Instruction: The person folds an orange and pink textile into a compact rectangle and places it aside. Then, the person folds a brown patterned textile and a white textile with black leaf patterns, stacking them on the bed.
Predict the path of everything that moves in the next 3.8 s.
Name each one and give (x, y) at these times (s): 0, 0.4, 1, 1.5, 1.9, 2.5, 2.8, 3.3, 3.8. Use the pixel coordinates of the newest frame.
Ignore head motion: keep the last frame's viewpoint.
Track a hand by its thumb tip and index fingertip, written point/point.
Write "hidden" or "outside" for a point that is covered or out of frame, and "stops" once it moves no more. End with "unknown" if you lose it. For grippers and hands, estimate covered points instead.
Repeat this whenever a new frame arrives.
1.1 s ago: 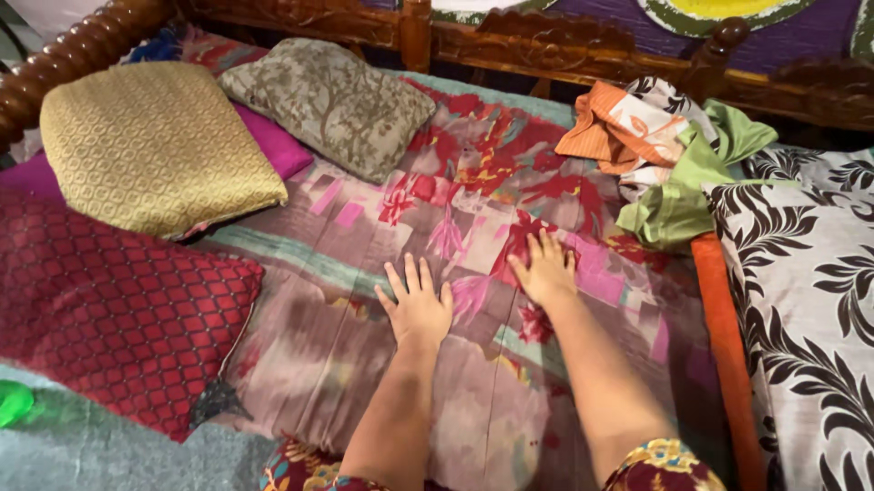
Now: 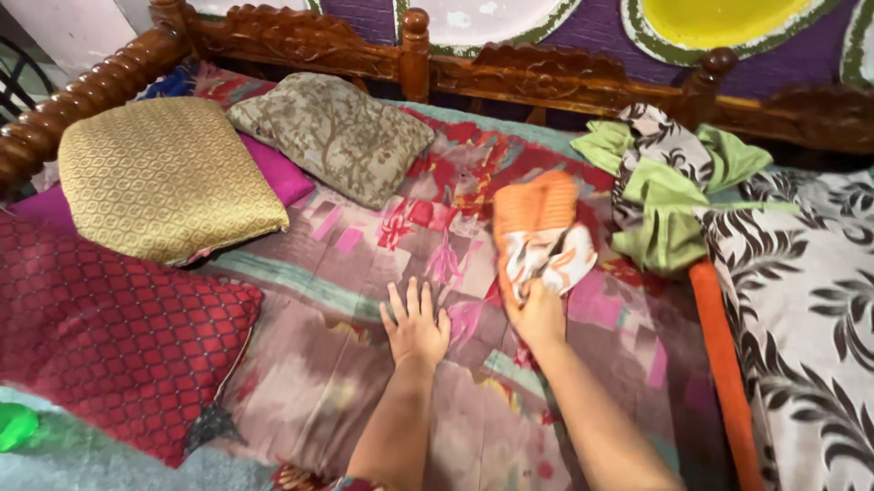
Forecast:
orange and white leaf-print pillowcase: (542, 235) (514, 316) (491, 380) (496, 369) (508, 397) (542, 381) (539, 337) (555, 267) (475, 151)
left hand: (443, 313)/(423, 283) (448, 326)/(433, 291) (446, 276)/(475, 279) (392, 335)/(368, 322) (461, 389)/(465, 366) (428, 332)/(429, 317) (405, 251)/(403, 231) (306, 161)/(301, 122) (360, 144)/(311, 85)
right hand: (510, 297)/(525, 287) (533, 384)/(527, 367) (524, 398)/(541, 374) (574, 367)/(580, 345) (527, 403)/(565, 366) (650, 337)/(619, 333) (665, 291)/(688, 277) (861, 194)/(839, 153) (589, 185)/(658, 120)

